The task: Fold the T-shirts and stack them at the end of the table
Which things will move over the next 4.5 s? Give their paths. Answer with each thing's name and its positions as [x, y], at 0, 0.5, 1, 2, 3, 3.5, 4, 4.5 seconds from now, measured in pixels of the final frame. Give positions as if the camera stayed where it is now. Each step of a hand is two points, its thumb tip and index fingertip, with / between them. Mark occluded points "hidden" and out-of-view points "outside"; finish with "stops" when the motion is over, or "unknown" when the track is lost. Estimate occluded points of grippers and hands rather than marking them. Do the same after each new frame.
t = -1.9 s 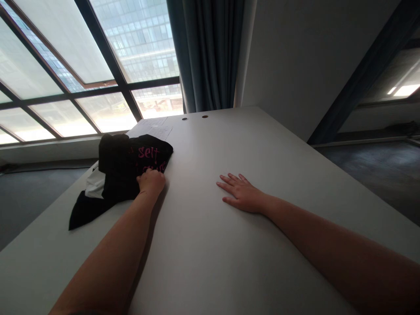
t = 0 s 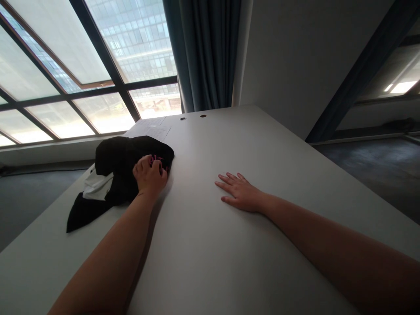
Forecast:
black T-shirt with pink lettering: [133, 164] [133, 162] [134, 167] [140, 170] [178, 186] [193, 199] [204, 213] [193, 199]
left hand: [163, 170]/[162, 164] [152, 170]/[143, 163] [167, 169]/[164, 169] [190, 177]/[189, 176] [165, 170]/[151, 162] [188, 179]/[186, 170] [200, 190]/[201, 184] [162, 169]/[157, 165]
right hand: [222, 199]/[216, 183] [222, 199]/[216, 183] [222, 199]/[216, 183] [222, 198]/[215, 183] [221, 198]/[215, 183] [225, 184]/[217, 170] [226, 183]/[220, 169] [226, 182]/[227, 183]

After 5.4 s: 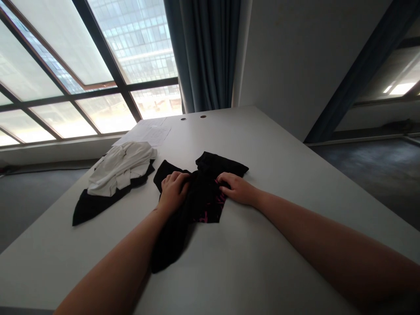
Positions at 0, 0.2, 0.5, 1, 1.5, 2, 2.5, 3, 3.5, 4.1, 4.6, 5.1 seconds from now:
black T-shirt with pink lettering: [196, 198] [194, 197] [194, 198] [196, 199] [198, 196] [196, 199] [195, 186] [197, 193] [196, 195] [200, 188] [209, 177] [221, 174]
left hand: [186, 182]/[189, 177] [179, 178]/[180, 172] [177, 183]/[179, 178] [207, 211]/[215, 210] [205, 200]/[199, 207] [188, 187]/[183, 190] [165, 176]/[161, 170] [181, 186]/[185, 171] [182, 183]/[191, 175] [173, 174]/[177, 168] [171, 173]/[172, 164] [206, 211]/[209, 196]
right hand: [221, 188]/[218, 186] [222, 188]/[218, 187] [220, 188]/[218, 187] [224, 179]/[213, 168] [218, 187]/[211, 171] [217, 190]/[218, 188] [225, 179]/[230, 181] [221, 189]/[217, 189] [218, 198]/[212, 181] [220, 188]/[218, 175] [235, 170]/[236, 163] [242, 166]/[243, 162]

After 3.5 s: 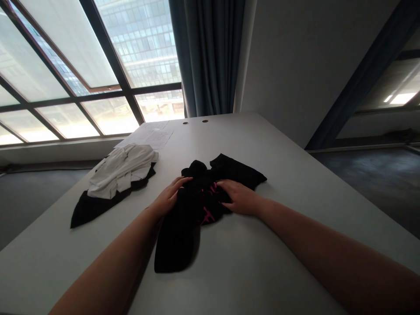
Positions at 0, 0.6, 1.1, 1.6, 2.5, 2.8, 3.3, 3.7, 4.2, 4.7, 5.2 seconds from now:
black T-shirt with pink lettering: [197, 199] [201, 193] [211, 182] [223, 179] [225, 172] [225, 172] [225, 172] [226, 170] [226, 170] [225, 172] [223, 176]
left hand: [184, 188]/[192, 179] [175, 178]/[179, 172] [173, 177]/[174, 168] [207, 217]/[210, 202] [201, 203]/[199, 204] [197, 195]/[196, 198] [204, 209]/[208, 197] [194, 197]/[198, 187] [187, 191]/[191, 185] [200, 199]/[201, 202] [195, 192]/[197, 191]
right hand: [220, 204]/[213, 186] [221, 193]/[219, 180] [237, 175]/[238, 169] [244, 172]/[245, 167] [233, 183]/[230, 181] [234, 184]/[229, 179] [237, 183]/[227, 175] [242, 171]/[241, 173] [238, 176]/[237, 176] [235, 181]/[229, 173] [235, 182]/[231, 181]

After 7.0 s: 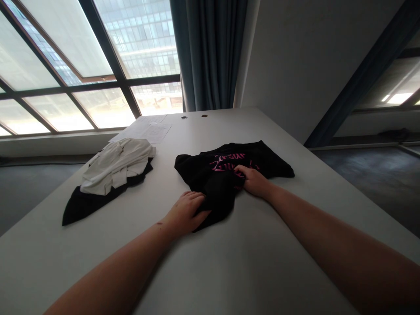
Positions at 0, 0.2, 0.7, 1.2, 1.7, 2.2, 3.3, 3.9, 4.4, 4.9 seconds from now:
left hand: [210, 209]/[206, 211] [210, 208]/[204, 213] [212, 213]/[206, 218] [209, 205]/[201, 216] [197, 199]/[203, 207] [205, 209]/[214, 234] [203, 204]/[196, 173] [196, 194]/[198, 190] [197, 191]/[196, 193] [200, 201]/[196, 208]
right hand: [236, 180]/[235, 178] [236, 178]/[235, 172] [235, 178]/[243, 179] [229, 195]/[221, 192] [226, 197]/[216, 187] [228, 191]/[219, 168] [234, 176]/[233, 179] [231, 190]/[232, 187] [225, 196]/[218, 192] [230, 187]/[226, 186]

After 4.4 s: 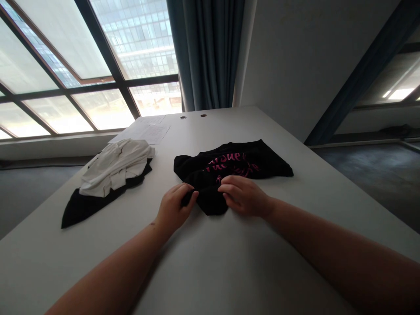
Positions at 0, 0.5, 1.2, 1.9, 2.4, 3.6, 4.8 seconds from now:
black T-shirt with pink lettering: [226, 170] [225, 170] [226, 170] [227, 173] [228, 171] [221, 166] [240, 196]
left hand: [195, 192]/[194, 194] [198, 202]/[195, 209] [193, 192]/[195, 183] [195, 213]/[205, 205] [190, 193]/[192, 195] [171, 178]/[170, 180] [198, 217]/[200, 209]
right hand: [224, 196]/[216, 192] [229, 187]/[224, 186] [222, 191]/[214, 193] [218, 213]/[225, 215] [222, 195]/[225, 191] [264, 158]/[258, 152] [299, 238]/[270, 226]

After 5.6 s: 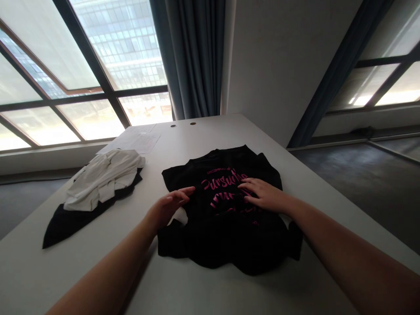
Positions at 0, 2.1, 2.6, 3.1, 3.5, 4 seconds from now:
right hand: [245, 197]/[238, 188] [260, 174]/[263, 165] [288, 171]/[286, 168] [266, 175]/[262, 170] [259, 180]/[254, 174] [258, 178]/[255, 179]

